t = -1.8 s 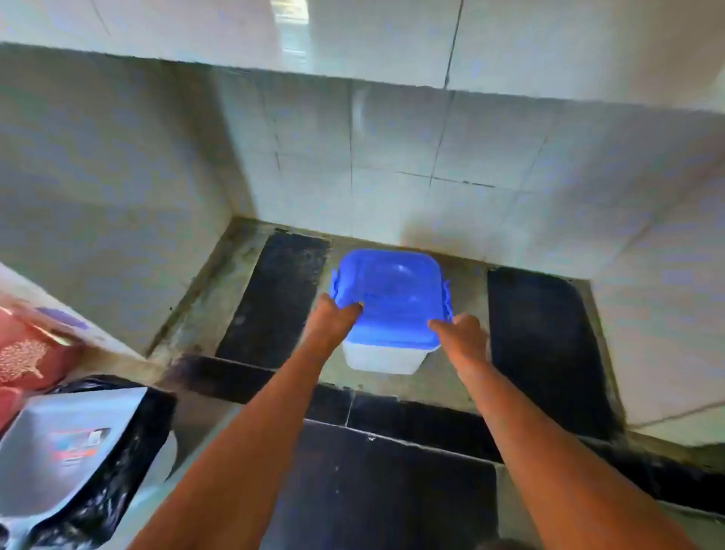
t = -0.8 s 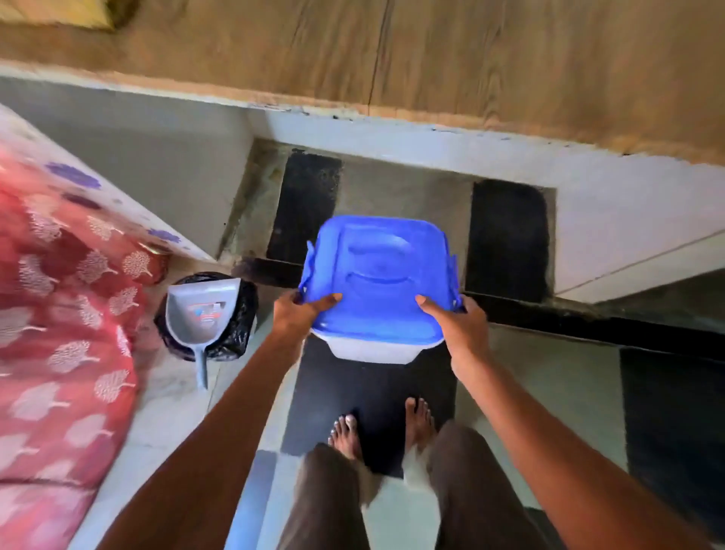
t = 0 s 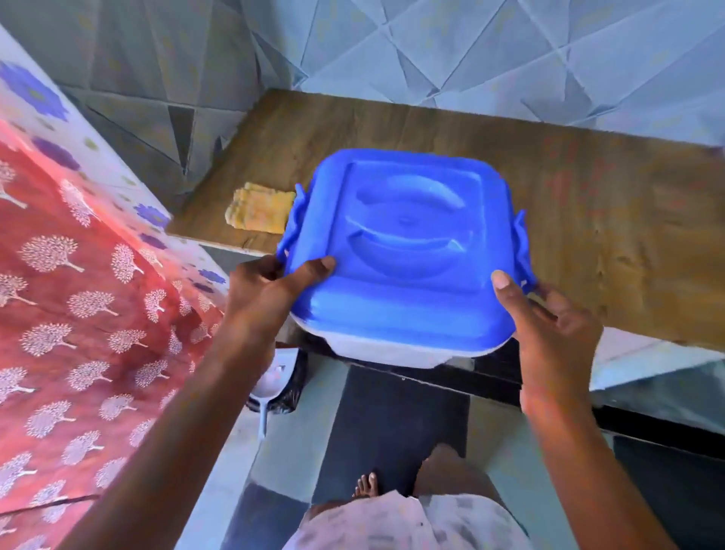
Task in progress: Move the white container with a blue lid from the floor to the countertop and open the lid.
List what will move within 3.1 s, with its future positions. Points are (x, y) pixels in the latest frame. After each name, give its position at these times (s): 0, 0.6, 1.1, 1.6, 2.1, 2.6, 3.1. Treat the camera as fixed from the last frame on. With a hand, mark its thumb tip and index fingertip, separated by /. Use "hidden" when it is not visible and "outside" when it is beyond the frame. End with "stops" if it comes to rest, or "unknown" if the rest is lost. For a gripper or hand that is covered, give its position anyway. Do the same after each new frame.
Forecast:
white translucent plastic container: (387, 350) (474, 157) (479, 116) (478, 126) (480, 130) stops
blue plastic lid: (406, 246) (496, 58) (502, 26) (501, 40) (502, 44) stops
left hand: (334, 264)/(321, 262) (436, 84)/(413, 111) (457, 50)/(435, 76) (465, 26)/(432, 26) (465, 28)/(438, 35) (465, 35)/(439, 38) (436, 32)/(434, 50)
right hand: (503, 278)/(503, 293) (551, 84)/(553, 119) (553, 52)/(550, 72) (559, 23)/(560, 31) (567, 43)/(561, 58) (571, 84)/(558, 82) (575, 49)/(556, 58)

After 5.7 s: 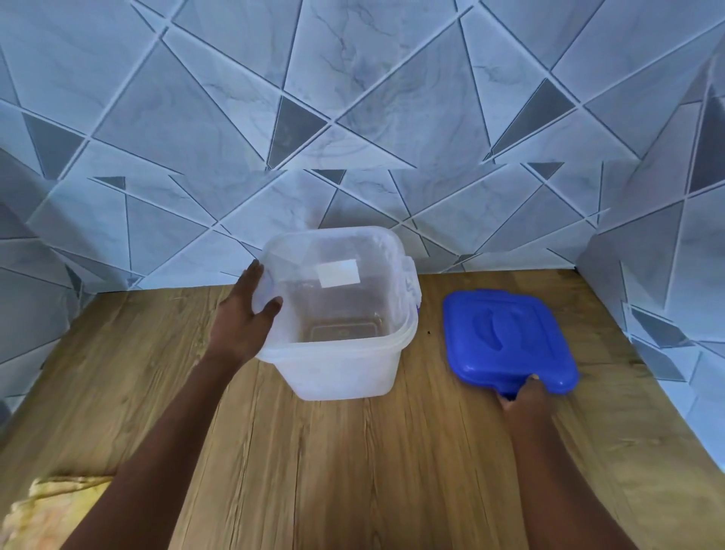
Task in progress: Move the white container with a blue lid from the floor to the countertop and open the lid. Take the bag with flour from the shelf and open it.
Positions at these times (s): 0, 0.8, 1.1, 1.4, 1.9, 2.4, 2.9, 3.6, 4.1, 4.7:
white translucent plastic container: (340, 318) (322, 311) stops
left hand: (275, 299)/(257, 263) (262, 302)/(255, 275) (164, 261)/(159, 235) outside unknown
right hand: (526, 372)/(531, 368) (429, 305)/(431, 294) (253, 216)/(246, 211) outside unknown

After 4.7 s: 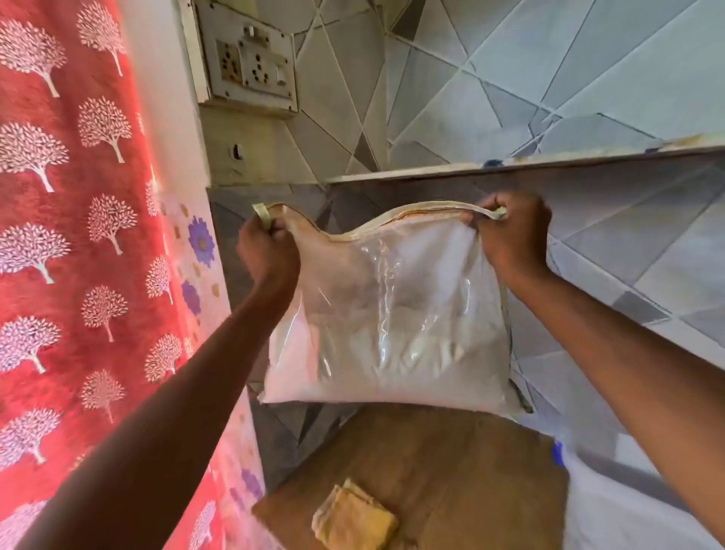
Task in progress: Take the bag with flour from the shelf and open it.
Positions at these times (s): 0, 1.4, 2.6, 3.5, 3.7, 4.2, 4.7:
clear zip bag of flour: (387, 308) (427, 407) (427, 407) (436, 415) (435, 417) (426, 409) (421, 412)
left hand: (274, 229)/(281, 224) (379, 357)/(376, 354) (477, 394)/(482, 391) (419, 382)/(427, 379) (421, 381)/(428, 378) (365, 358)/(371, 351) (364, 354)/(371, 350)
right hand: (458, 214)/(470, 216) (484, 404)/(492, 391) (495, 393)/(495, 392) (479, 391)/(481, 386) (452, 388)/(457, 381) (472, 396)/(479, 392) (411, 378)/(415, 355)

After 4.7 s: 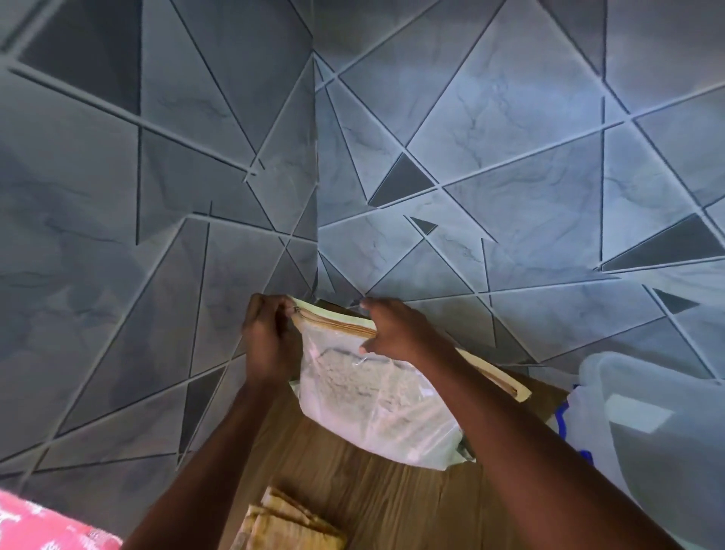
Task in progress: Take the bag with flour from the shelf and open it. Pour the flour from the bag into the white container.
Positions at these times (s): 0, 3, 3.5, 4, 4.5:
clear zip bag of flour: (374, 391) (636, 280) (621, 274) (605, 273) (612, 273)
right hand: (362, 351)/(364, 308) outside outside outside outside

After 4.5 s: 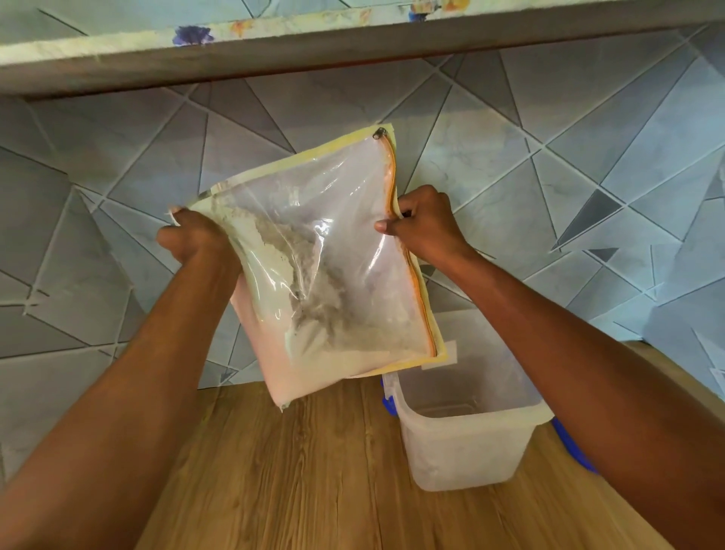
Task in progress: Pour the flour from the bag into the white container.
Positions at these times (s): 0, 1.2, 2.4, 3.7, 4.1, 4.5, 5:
clear zip bag of flour: (323, 272) (349, 263) (367, 254) (383, 254) (392, 252) (394, 257) (378, 264)
left hand: (176, 205)/(184, 220) (213, 166)/(219, 183) (242, 127)/(245, 149) (277, 122)/(270, 140) (275, 126)/(274, 147) (287, 123)/(291, 145) (266, 131)/(276, 144)
right hand: (373, 223)/(407, 231) (415, 244)/(428, 240) (438, 255)/(451, 238) (454, 269)/(470, 252) (459, 246)/(483, 227) (387, 186)/(406, 142) (316, 163)/(332, 152)

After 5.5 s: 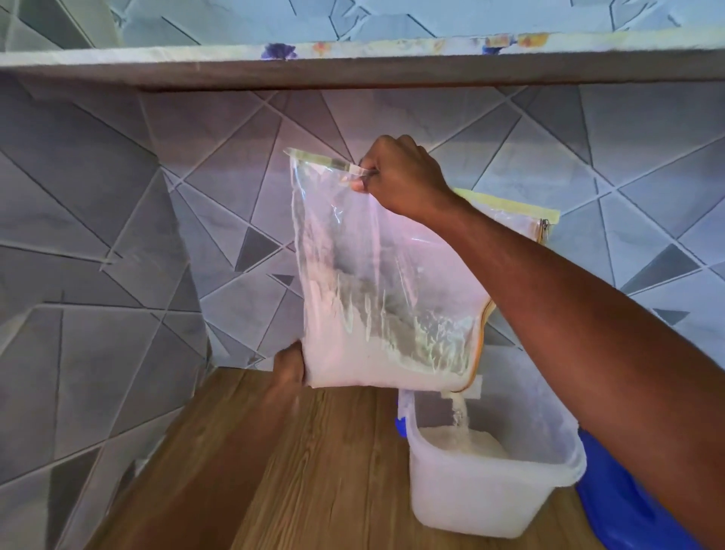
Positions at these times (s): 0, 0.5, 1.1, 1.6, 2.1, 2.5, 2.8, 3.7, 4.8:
clear zip bag of flour: (391, 284) (404, 280) (432, 278) (441, 290) (452, 286) (450, 289) (456, 292) (464, 292) (477, 296)
left hand: (303, 341)/(317, 345) (296, 374)/(301, 366) (301, 328)/(318, 325) (310, 323)/(318, 328) (311, 322)/(317, 333) (304, 328)/(315, 348) (310, 325)/(317, 341) (317, 327)/(328, 337) (324, 326)/(335, 341)
right hand: (350, 177)/(363, 172) (375, 171)/(394, 174) (433, 167)/(457, 174) (447, 176)/(463, 184) (466, 176)/(492, 190) (462, 179)/(483, 188) (483, 176)/(496, 183) (507, 173)/(510, 177) (514, 179)/(517, 181)

